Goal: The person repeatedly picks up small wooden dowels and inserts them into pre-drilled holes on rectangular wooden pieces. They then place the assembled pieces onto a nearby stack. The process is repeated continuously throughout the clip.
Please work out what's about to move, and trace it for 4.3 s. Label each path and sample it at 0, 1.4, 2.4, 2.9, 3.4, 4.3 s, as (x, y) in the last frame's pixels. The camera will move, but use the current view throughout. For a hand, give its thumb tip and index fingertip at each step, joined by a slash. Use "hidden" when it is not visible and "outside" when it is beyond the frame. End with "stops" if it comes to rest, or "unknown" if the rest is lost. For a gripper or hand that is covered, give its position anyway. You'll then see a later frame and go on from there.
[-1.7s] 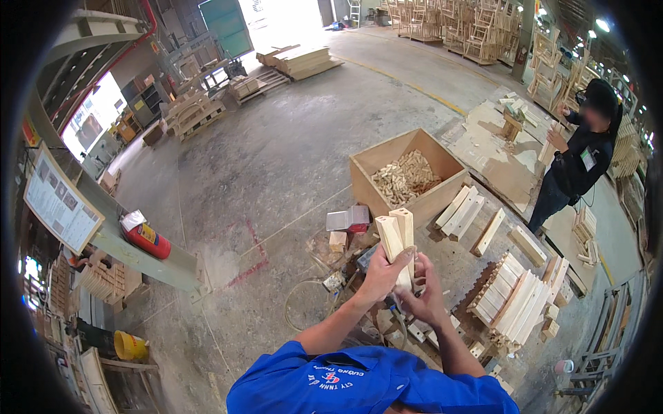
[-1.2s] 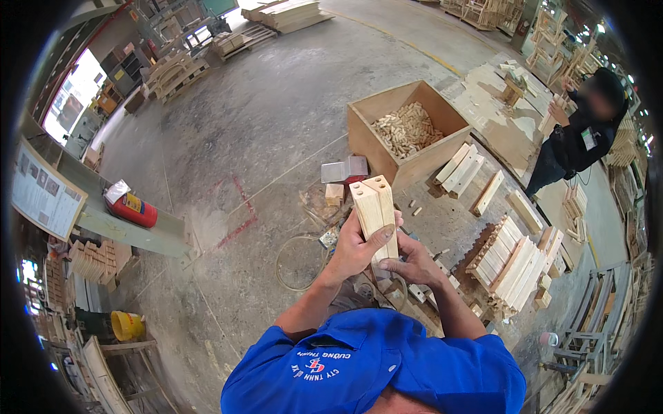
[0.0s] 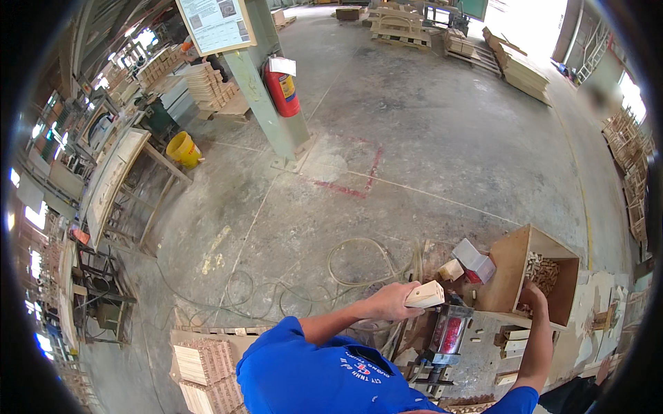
pair of drilled wooden pieces: (424, 297) (400, 320) (397, 340) (392, 350) (385, 357) (393, 348)
handful of small wooden dowels: hidden (511, 301) (429, 357) (420, 359) (418, 368) (443, 372)
left hand: (422, 313)/(423, 295) (396, 339)/(403, 316) (386, 360)/(401, 338) (381, 370)/(397, 348) (379, 377)/(393, 353) (382, 367)/(399, 347)
right hand: (508, 291)/(511, 282) (519, 302)/(514, 295) (433, 361)/(433, 355) (421, 364)/(424, 360) (414, 373)/(420, 371) (440, 374)/(442, 363)

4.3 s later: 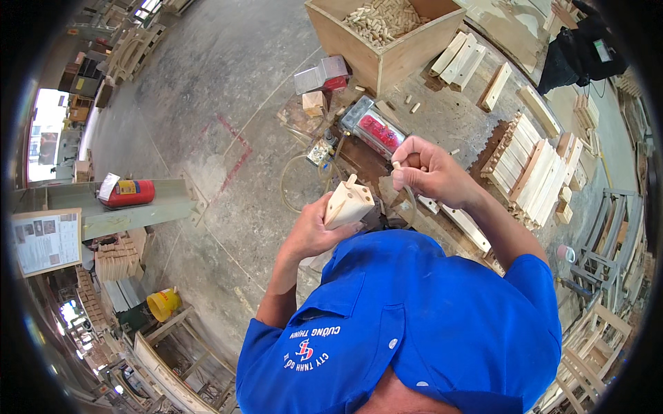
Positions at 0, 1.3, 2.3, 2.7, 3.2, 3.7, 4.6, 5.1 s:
pair of drilled wooden pieces: (345, 207) (357, 213) (342, 205) (350, 206) (355, 213) (356, 213) (343, 188) (349, 190)
handful of small wooden dowels: (398, 168) (368, 194) (401, 155) (380, 184) (374, 195) (372, 195) (401, 168) (374, 176)
left hand: (359, 228)/(351, 200) (370, 232)/(357, 205) (357, 230)/(352, 196) (364, 230)/(357, 197) (368, 237)/(360, 203) (371, 236)/(363, 204) (360, 210)/(350, 178) (365, 209)/(353, 182)
right hand: (397, 172)/(387, 163) (374, 203)/(376, 194) (400, 161)/(393, 154) (388, 187)/(379, 180) (387, 195)/(387, 191) (384, 195)/(386, 189) (405, 166)/(403, 165) (386, 177)/(378, 173)

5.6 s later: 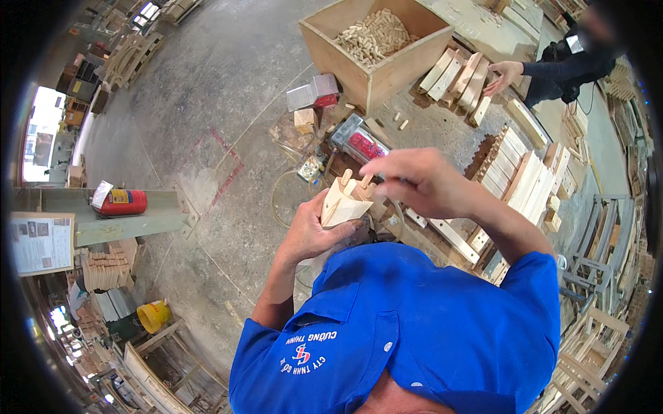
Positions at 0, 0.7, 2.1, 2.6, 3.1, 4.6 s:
pair of drilled wooden pieces: (343, 205) (321, 165) (317, 197) (329, 203) (326, 204) (320, 172)
handful of small wooden dowels: (367, 181) hidden (376, 164) (355, 175) (364, 172) (343, 132)
left hand: (357, 226)/(351, 196) (334, 166)/(336, 142) (323, 213)/(312, 183) (330, 215)/(324, 184) (328, 215)/(326, 182) (324, 184)/(317, 152)
right hand: (381, 184)/(375, 177) (341, 229)/(337, 199) (372, 174)/(372, 158) (370, 177)/(362, 169) (377, 174)/(374, 170) (350, 130)/(346, 127)

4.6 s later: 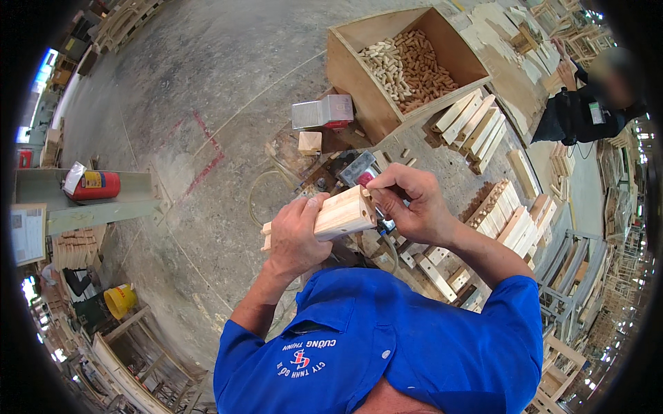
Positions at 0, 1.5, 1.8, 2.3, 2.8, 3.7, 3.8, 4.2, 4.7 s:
pair of drilled wooden pieces: (326, 218) (301, 203) (303, 198) (299, 205) (302, 210) (306, 207) (319, 208) (377, 236) (419, 255)
handful of small wooden dowels: hidden hidden (390, 70) (412, 61) (414, 64) (417, 93) (432, 129) (455, 237) (468, 260)
left hand: (328, 230)/(327, 197) (316, 219)/(308, 191) (312, 220)/(303, 192) (313, 226)/(305, 203) (316, 233)/(309, 208) (321, 230)/(315, 205) (329, 232)/(325, 207) (370, 256)/(380, 229) (407, 271)/(425, 241)
right hand: (374, 193)/(370, 188) (384, 104)/(376, 94) (382, 53)/(378, 56) (416, 46)/(402, 41) (412, 46)/(404, 42) (429, 85)/(415, 84) (442, 125)/(426, 126) (450, 238)/(445, 232) (467, 268)/(474, 259)

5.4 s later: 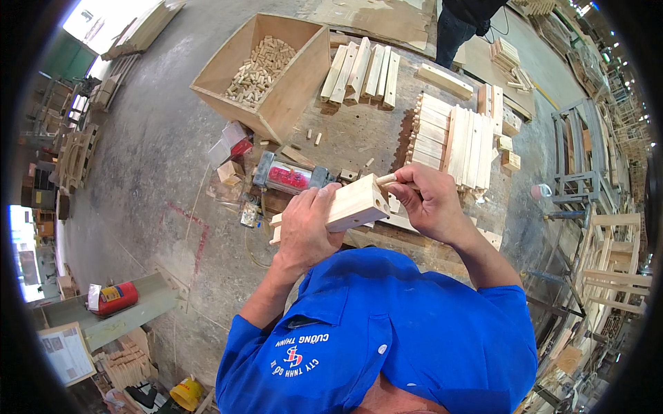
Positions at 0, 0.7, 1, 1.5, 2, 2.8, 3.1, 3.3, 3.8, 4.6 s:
pair of drilled wooden pieces: (338, 210) (338, 197) (342, 200) (342, 202) (344, 206) (329, 200) (351, 200) (367, 202) (374, 206) (402, 208)
handful of small wooden dowels: (387, 181) (421, 186) (383, 188) (379, 191) (387, 205) (385, 214) (386, 213) (399, 213) (428, 213) hidden
left hand: (342, 222)/(337, 187) (337, 214)/(329, 181) (339, 214)/(337, 180) (340, 217)/(339, 183) (340, 219)/(344, 186) (318, 225)/(321, 190) (337, 221)/(342, 188) (352, 221)/(356, 188) (371, 216)/(380, 187) (406, 224)/(413, 190)
right hand: (388, 189)/(393, 182) (413, 186)/(405, 184) (390, 190)/(383, 181) (385, 194)/(383, 185) (388, 201)/(388, 197) (390, 218)/(390, 218) (389, 221)/(389, 213) (406, 218)/(407, 209) (433, 221)/(437, 213) (477, 239)/(480, 228)

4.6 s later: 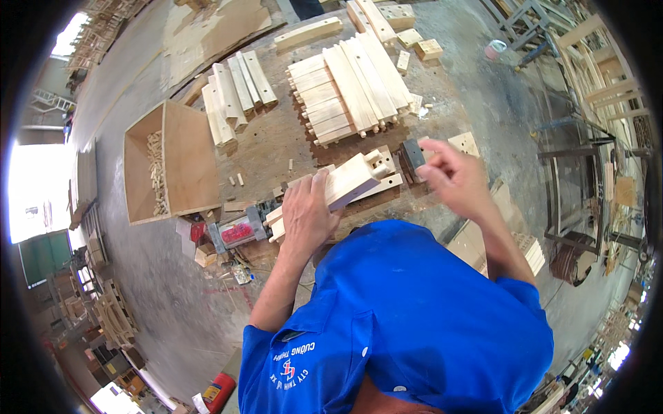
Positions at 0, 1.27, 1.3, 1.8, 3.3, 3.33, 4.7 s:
pair of drilled wooden pieces: (329, 193) (356, 178) (356, 178) (356, 179) (360, 177) (360, 176) (344, 167)
left hand: (346, 202)/(326, 170) (392, 189)/(366, 155) (391, 189)/(365, 154) (271, 237)/(257, 227) (225, 264)/(225, 265) (225, 263)/(225, 265) (228, 253)/(229, 259)
right hand: (421, 171)/(419, 155) (409, 174)/(408, 165) (405, 173)/(404, 164) (346, 204)/(337, 163) (353, 204)/(338, 165) (353, 204)/(338, 166) (359, 175)/(337, 153)

